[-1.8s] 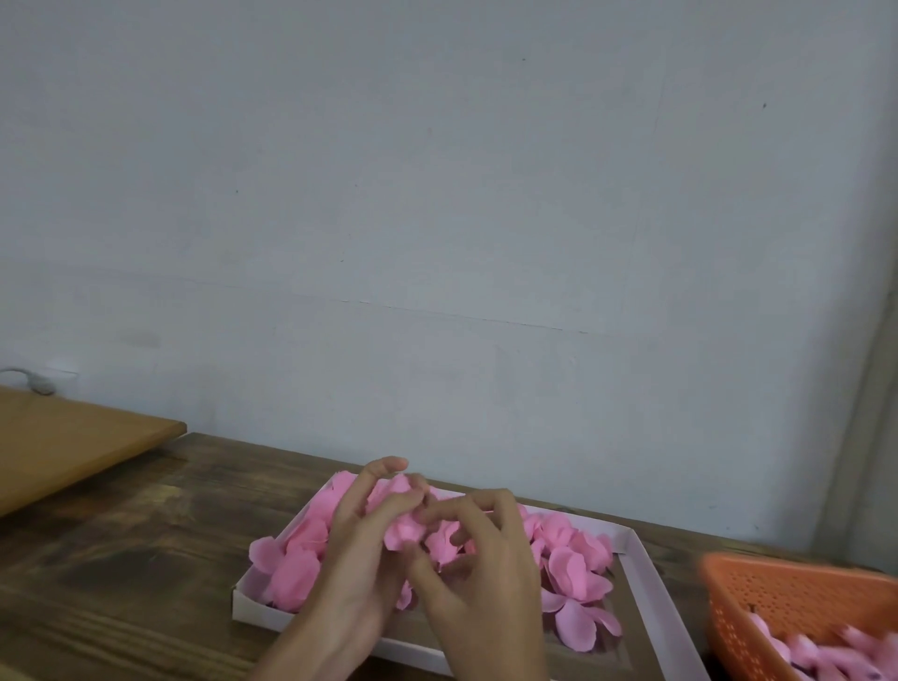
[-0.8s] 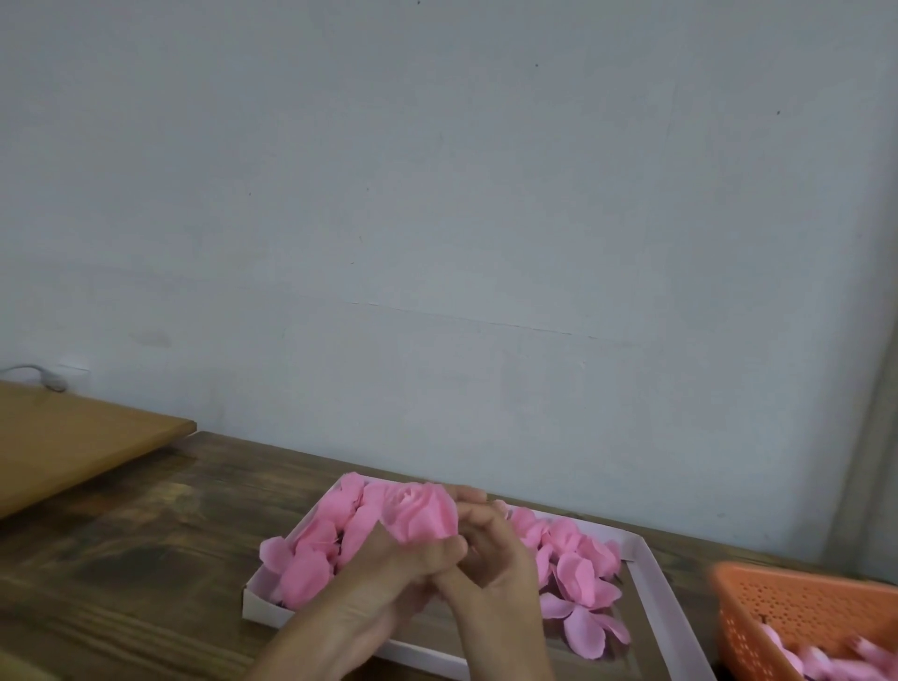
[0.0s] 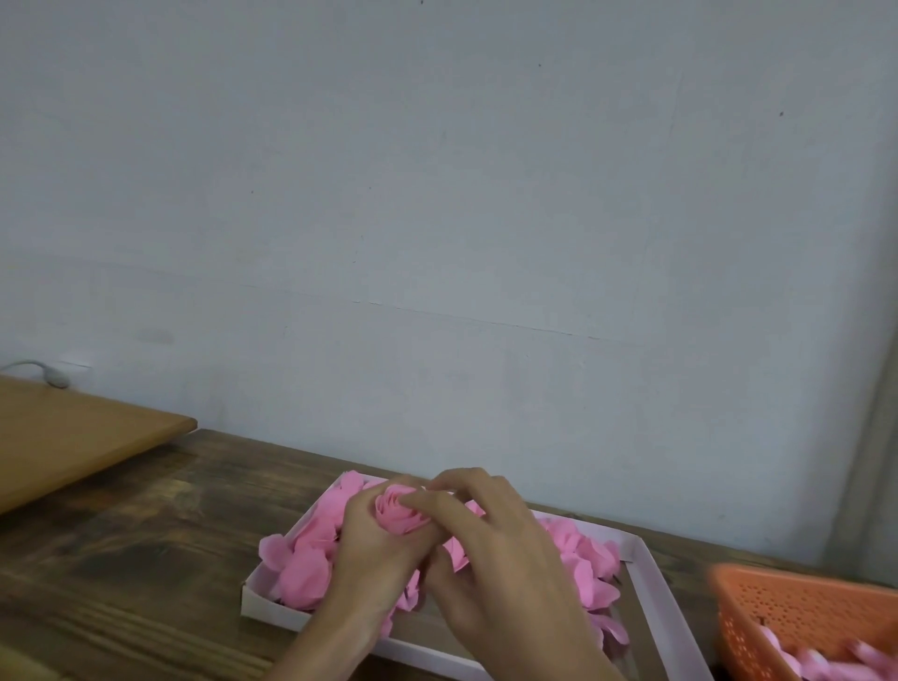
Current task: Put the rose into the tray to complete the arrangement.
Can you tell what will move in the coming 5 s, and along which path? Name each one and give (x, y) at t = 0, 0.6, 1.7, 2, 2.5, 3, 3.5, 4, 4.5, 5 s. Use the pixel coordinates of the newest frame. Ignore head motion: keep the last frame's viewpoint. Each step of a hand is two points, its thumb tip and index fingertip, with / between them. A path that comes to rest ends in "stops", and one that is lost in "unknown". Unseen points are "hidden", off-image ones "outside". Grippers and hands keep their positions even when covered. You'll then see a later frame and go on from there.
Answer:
pink fabric rose: (401, 510) (400, 511) (412, 542) (415, 527) (392, 508) (397, 514) (401, 515) (410, 529) (416, 551) (410, 552)
left hand: (442, 507)/(402, 473) (435, 511)/(410, 483) (456, 498)/(451, 532) (449, 484)/(448, 517) (457, 488)/(439, 511) (468, 508)/(447, 545) (464, 492)/(454, 540) (469, 500)/(449, 547) (460, 501)/(434, 559) (457, 504)/(446, 559)
right hand: (439, 561)/(393, 501) (437, 552)/(396, 492) (417, 538)/(405, 539) (389, 542)/(399, 505) (389, 534)/(382, 512) (405, 548)/(393, 532) (402, 544)/(392, 527) (410, 534)/(392, 543) (411, 536)/(396, 570) (440, 529)/(461, 532)

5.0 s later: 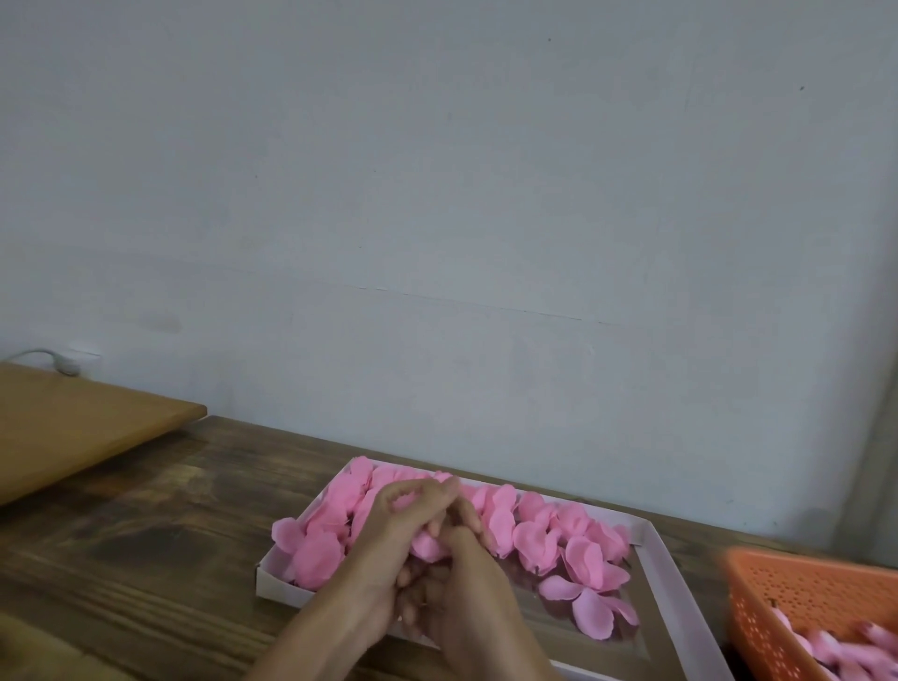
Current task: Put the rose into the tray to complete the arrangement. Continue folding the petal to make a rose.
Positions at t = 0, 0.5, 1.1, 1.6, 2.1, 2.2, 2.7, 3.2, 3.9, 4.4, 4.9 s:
pink fabric rose: (425, 535) (410, 543) (458, 551) (480, 588) stops
pink five-lobed petal sheet: hidden hidden outside outside hidden hidden hidden hidden (457, 510) stops
small pink rosebud core: hidden hidden hidden hidden hidden hidden hidden hidden (494, 467) (496, 493) (504, 473)
left hand: (471, 487)/(460, 542) (478, 483)/(441, 557) (443, 487)/(434, 484) outside unknown
right hand: (453, 512)/(476, 515) (415, 533)/(391, 583) (461, 553)/(471, 560) (487, 541)/(513, 573) unknown

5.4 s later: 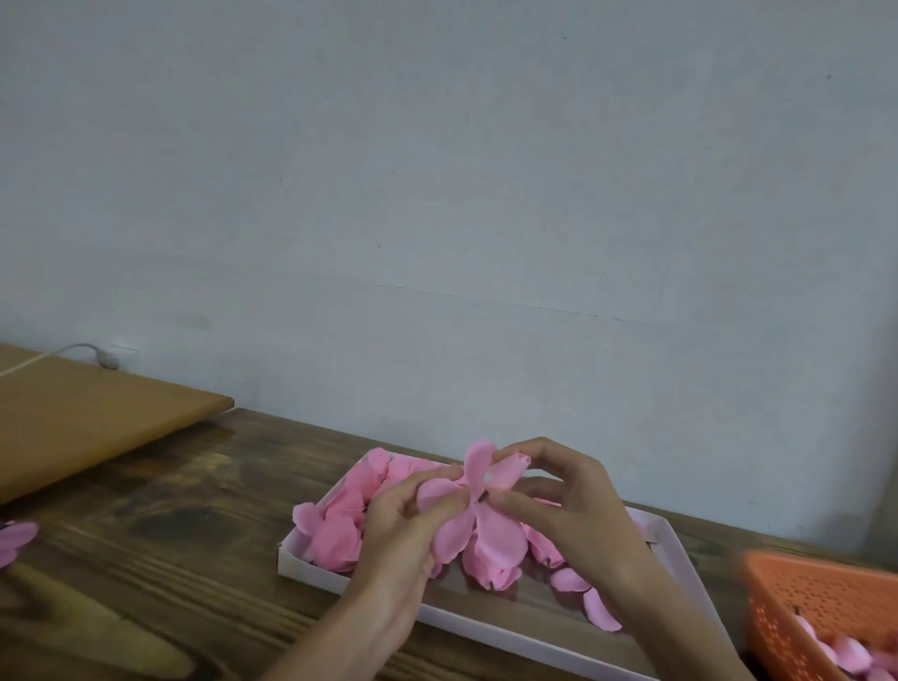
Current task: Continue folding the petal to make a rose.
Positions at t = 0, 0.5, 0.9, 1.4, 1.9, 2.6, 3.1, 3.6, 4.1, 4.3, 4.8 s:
pink five-lobed petal sheet: (474, 508) (476, 515) (481, 523) (482, 523) (491, 529) (483, 510) (468, 525) (467, 537) (483, 530) (489, 526) (502, 500)
small pink rosebud core: (507, 472) (500, 476) (497, 475) (489, 472) (491, 484) (502, 467) (488, 486) (480, 501) (495, 488) (498, 483) (523, 459)
left hand: (465, 492)/(465, 477) (475, 491)/(473, 474) (484, 495)/(480, 476) (479, 494)/(478, 465) (489, 511)/(489, 481) (488, 502)/(465, 458) (459, 479)/(455, 472) (460, 482)/(460, 482) (490, 474)/(486, 467) (493, 484)/(490, 460) (482, 490)/(475, 456)
right hand: (493, 498)/(498, 476) (494, 503)/(492, 483) (486, 505)/(501, 464) (486, 496)/(491, 481) (480, 510)/(503, 470) (491, 489)/(495, 474) (479, 511)/(482, 490) (467, 523)/(473, 501) (473, 511)/(486, 494) (475, 498)/(491, 487) (505, 476)/(522, 471)

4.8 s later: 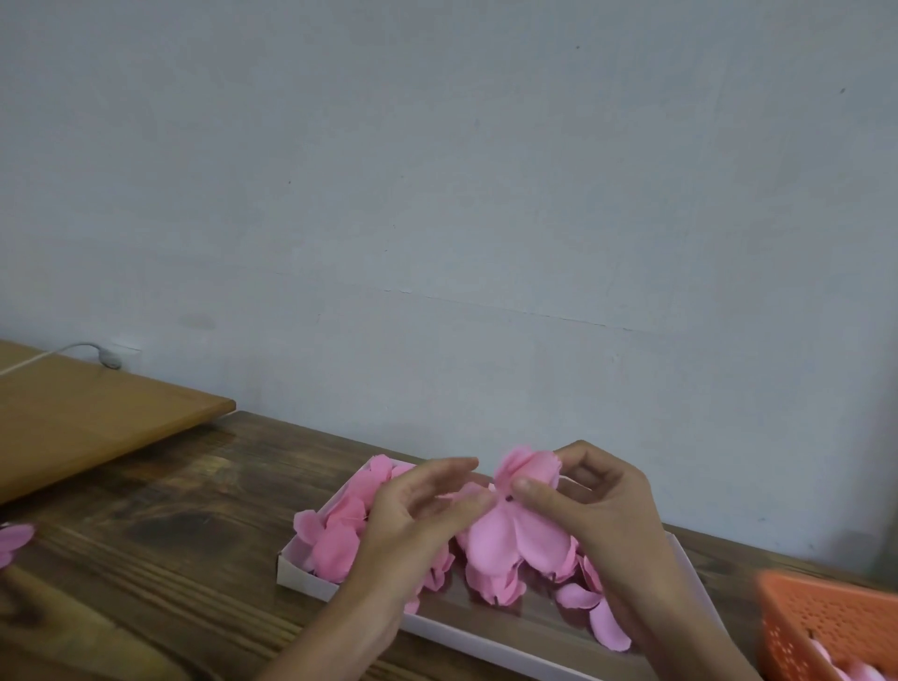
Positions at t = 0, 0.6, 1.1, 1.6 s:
pink five-lobed petal sheet: (512, 514) (488, 529) (459, 562) hidden
small pink rosebud core: (535, 472) (513, 496) (475, 521) hidden
left hand: (491, 503)/(483, 467) (471, 482)/(474, 485) (398, 462)/(470, 481) unknown
right hand: (516, 490)/(533, 485) (490, 518)/(515, 502) (453, 548)/(472, 524) unknown

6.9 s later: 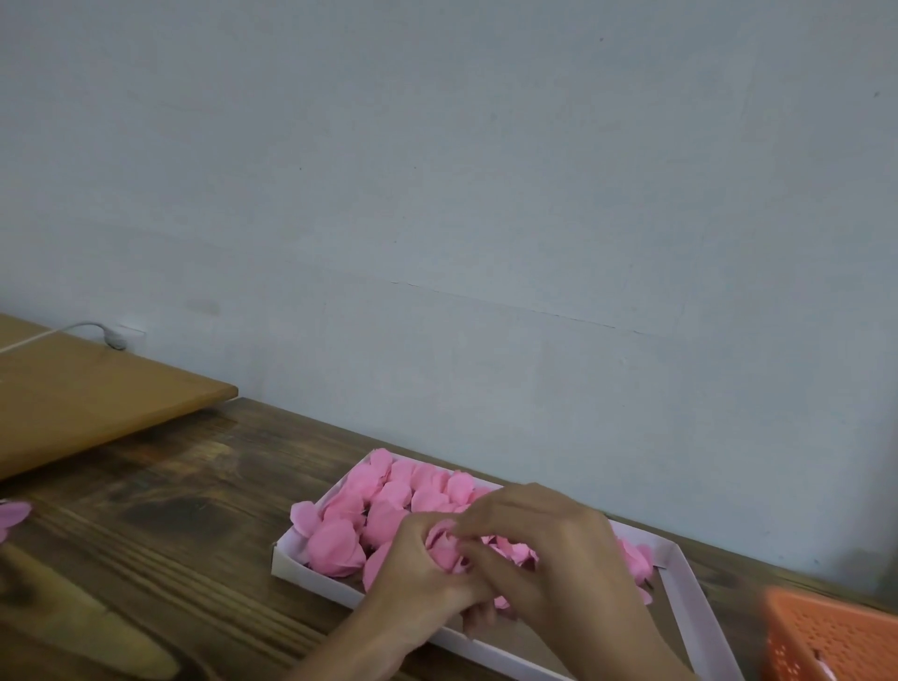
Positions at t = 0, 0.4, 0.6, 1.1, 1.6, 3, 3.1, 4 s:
pink five-lobed petal sheet: hidden hidden hidden (450, 534) (434, 522) (424, 522) (418, 522) (411, 508)
small pink rosebud core: hidden hidden hidden (448, 525) (434, 517) (423, 515) (415, 517) (408, 504)

